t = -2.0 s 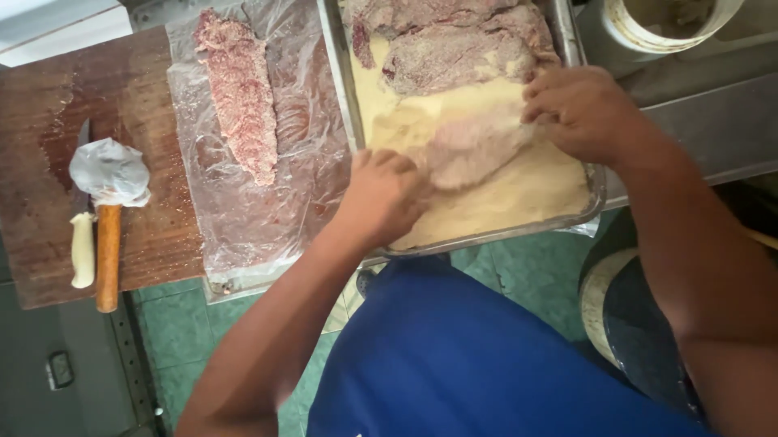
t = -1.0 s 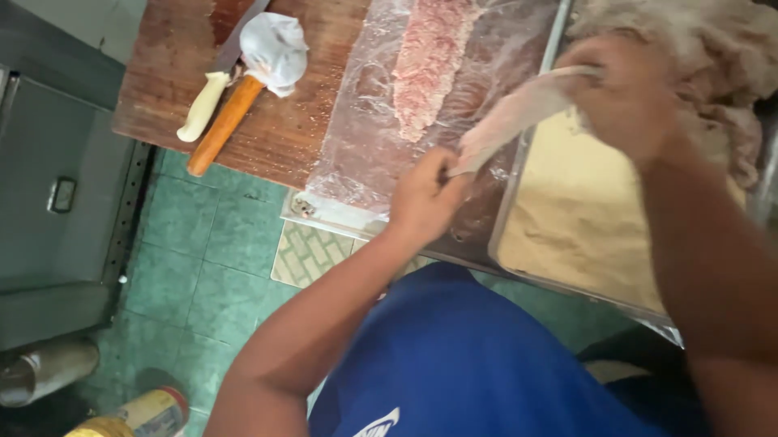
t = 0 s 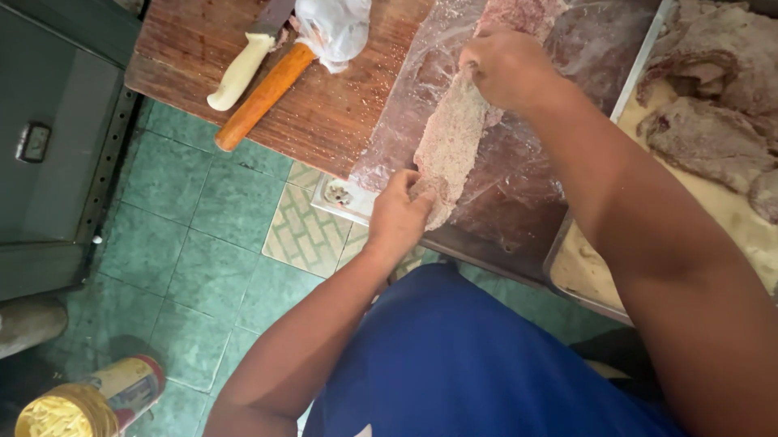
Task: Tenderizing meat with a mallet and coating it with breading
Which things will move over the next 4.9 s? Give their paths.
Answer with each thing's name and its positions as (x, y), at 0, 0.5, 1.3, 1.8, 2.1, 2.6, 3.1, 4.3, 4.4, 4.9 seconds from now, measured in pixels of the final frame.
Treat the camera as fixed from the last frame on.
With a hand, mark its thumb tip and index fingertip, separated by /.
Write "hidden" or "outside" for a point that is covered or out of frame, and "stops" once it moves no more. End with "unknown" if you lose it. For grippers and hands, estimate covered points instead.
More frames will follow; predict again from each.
wooden-handled mallet with plastic-wrapped head: (304, 52) (304, 52) (304, 52) (304, 52) (304, 52) (304, 52) (304, 52) (507, 105) (527, 82) (471, 123)
short breaded meat slice: (450, 146) (444, 114) (476, 159) (475, 164) (475, 163) (466, 185) stops
left hand: (430, 196)/(422, 182) (402, 191)/(419, 169) (448, 223)/(461, 202) (472, 237)/(452, 222) (474, 235)/(453, 224) (470, 226)/(452, 216) (370, 175)/(363, 169) (491, 123)/(475, 100) (497, 109)/(479, 93) (450, 142)/(427, 133)
right hand: (477, 76)/(463, 78) (513, 69)/(500, 72) (523, 112)/(510, 105) (503, 111)/(500, 109) (504, 107)/(497, 100) (508, 85)/(508, 90) (514, 89)/(514, 97) (454, 203)/(488, 166) (455, 204)/(489, 166) (451, 203)/(486, 177)

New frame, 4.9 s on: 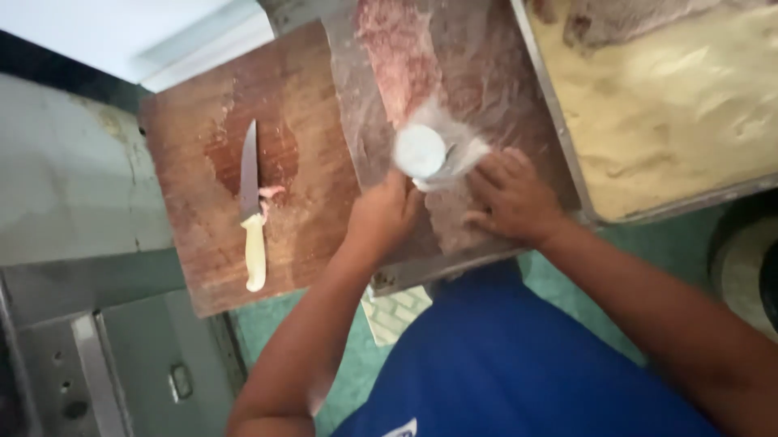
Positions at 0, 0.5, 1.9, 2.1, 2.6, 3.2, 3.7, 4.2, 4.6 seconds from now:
wooden-handled mallet with plastic-wrapped head: (421, 160) (432, 108) (425, 162) (430, 148) (432, 171) (430, 226) (421, 151) (331, 244) (328, 250)
left hand: (416, 187)/(397, 193) (437, 148)/(407, 136) (429, 200)/(405, 193) (430, 173)/(407, 169) (434, 190)/(409, 189) (436, 243)/(408, 247) (433, 188)/(413, 171) (356, 262)/(348, 248) (355, 274)/(341, 264)
right hand: (461, 222)/(471, 179) (460, 224)/(465, 171) (474, 189)/(478, 181) (470, 192)/(471, 178) (470, 187)/(473, 176) (470, 188)/(469, 170) (591, 127)/(599, 109) (707, 94)/(706, 99) (443, 118)/(446, 112)

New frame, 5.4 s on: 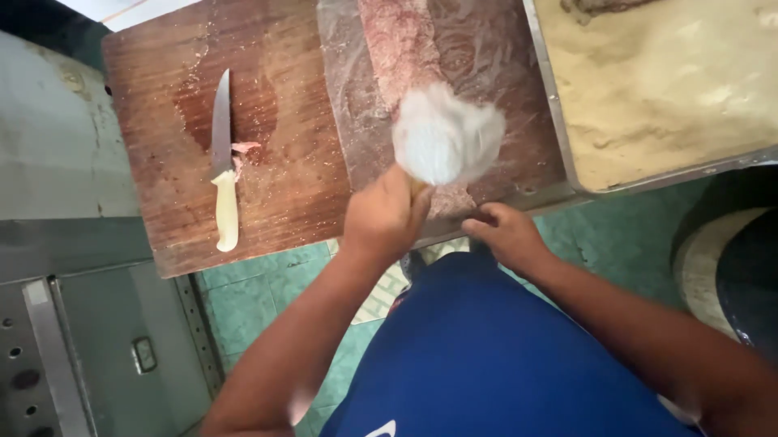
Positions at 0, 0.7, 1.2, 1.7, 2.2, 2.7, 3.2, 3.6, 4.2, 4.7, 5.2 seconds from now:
wooden-handled mallet with plastic-wrapped head: (435, 148) (428, 205) (418, 155) (387, 134) (291, 109) stops
white-handled knife: (224, 170) (224, 170) (224, 170) (224, 170) (221, 167) (311, 227) (399, 251) (392, 252) (411, 246) (269, 233) (184, 183)
short breaded meat slice: (451, 197) (422, 173) (428, 214) (430, 191) (432, 186) (437, 187) (432, 191) (433, 187) (425, 174) stops
small meat trimming: hidden hidden hidden hidden hidden hidden hidden hidden (464, 236) (469, 233) (344, 192)
left hand: (429, 192)/(404, 183) (411, 232)/(397, 219) (405, 197)/(387, 184) (370, 174)/(351, 163) (250, 190)/(215, 175) (309, 250)/(297, 221) (370, 267)/(383, 239) (363, 265)/(376, 239) (377, 262)/(388, 238) (259, 270)/(250, 239) (217, 188)/(210, 177)
right hand: (464, 222)/(470, 212) (460, 227)/(469, 216) (459, 226)/(467, 214) (460, 227)/(469, 218) (465, 229)/(473, 226) (465, 230)/(474, 228) (459, 238)/(462, 232) (464, 239)/(468, 234) (463, 241)/(471, 234) (465, 232)/(474, 229) (341, 195)/(343, 186)

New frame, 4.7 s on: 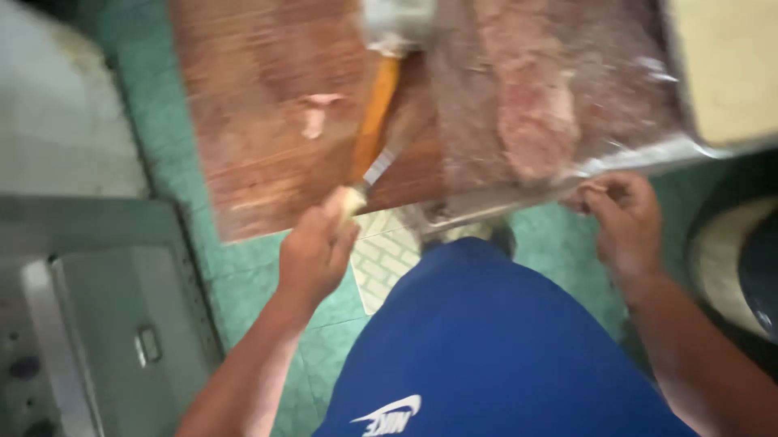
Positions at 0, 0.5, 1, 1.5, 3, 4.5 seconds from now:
wooden-handled mallet with plastic-wrapped head: (389, 58) (389, 58) (389, 58) (389, 58) (493, 44) (450, 84)
white-handled knife: (362, 188) (264, 132) (270, 137) stops
small meat trimming: (583, 191) (446, 146) (466, 126) (506, 95) hidden hidden
left hand: (350, 228)/(341, 194) (302, 139)/(292, 128) (400, 118)/(393, 111) (509, 106)/(494, 107) (491, 92)/(460, 78) (459, 136)/(442, 125)
right hand: (580, 189)/(590, 186) (444, 149)/(442, 140) (468, 135)/(462, 123) (510, 99)/(505, 88) (529, 94)/(533, 76) (555, 41)/(548, 38)

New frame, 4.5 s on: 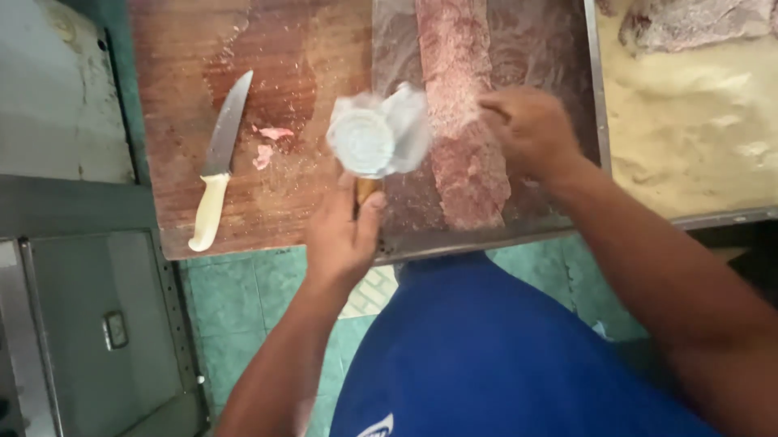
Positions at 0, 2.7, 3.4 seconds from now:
wooden-handled mallet with plastic-wrapped head: (371, 148) (373, 65) (377, 63)
long pink flattened meat slice: (453, 58) hidden (462, 27)
left hand: (374, 198)/(366, 182) (382, 102)/(364, 67) (381, 105)/(364, 69)

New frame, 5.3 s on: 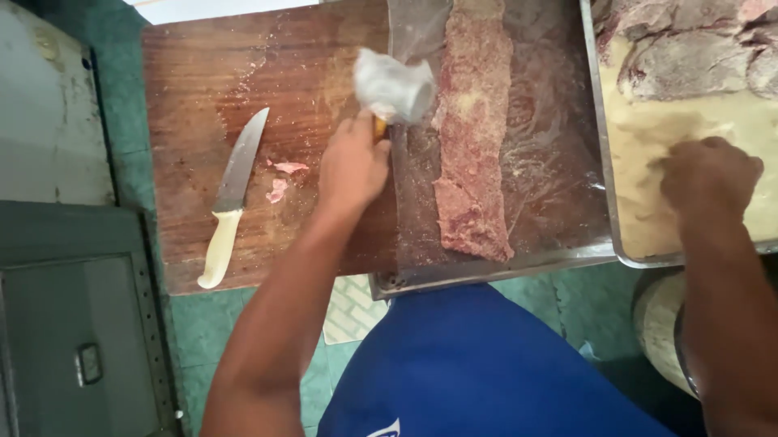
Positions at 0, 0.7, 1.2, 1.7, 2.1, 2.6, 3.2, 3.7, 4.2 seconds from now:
wooden-handled mallet with plastic-wrapped head: (387, 103) (383, 121) (475, 117) (499, 137) (507, 132) (527, 22) (500, 42) (460, 95) (459, 162)
short breaded meat slice: (472, 209) (472, 209) (472, 209) (472, 209) (479, 208) (479, 194) (473, 190) (469, 193) (472, 213)
left hand: (385, 142)/(370, 115) (400, 162)/(387, 159) (464, 139)/(441, 132) (485, 160)/(461, 153) (479, 161)/(457, 153) (500, 63)/(479, 52) (483, 81)/(458, 84) (449, 125)/(422, 120) (440, 194)/(416, 190)
right hand: (676, 174)/(677, 167) (506, 109)/(488, 90) (470, 253)/(473, 222) (463, 233)/(462, 211) (460, 244)/(470, 236) (474, 228)/(481, 226) (473, 229)/(472, 222) (473, 225)/(475, 215) (461, 254)/(459, 240)

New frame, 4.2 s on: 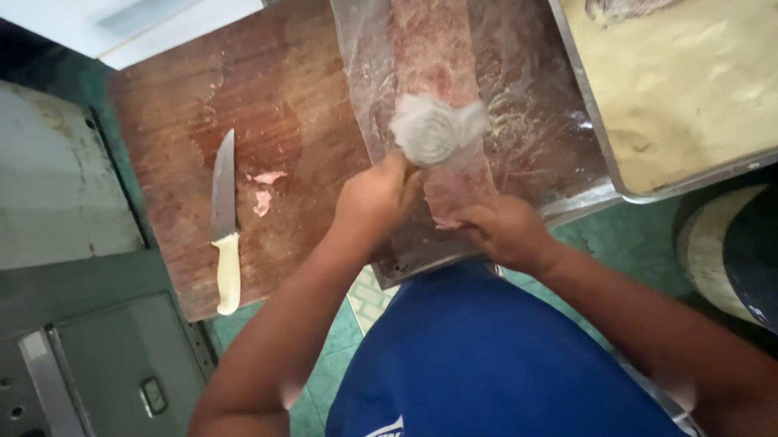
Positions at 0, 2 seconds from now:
wooden-handled mallet with plastic-wrapped head: (430, 136) (433, 196)
left hand: (421, 173)/(399, 174) (371, 109)/(305, 61)

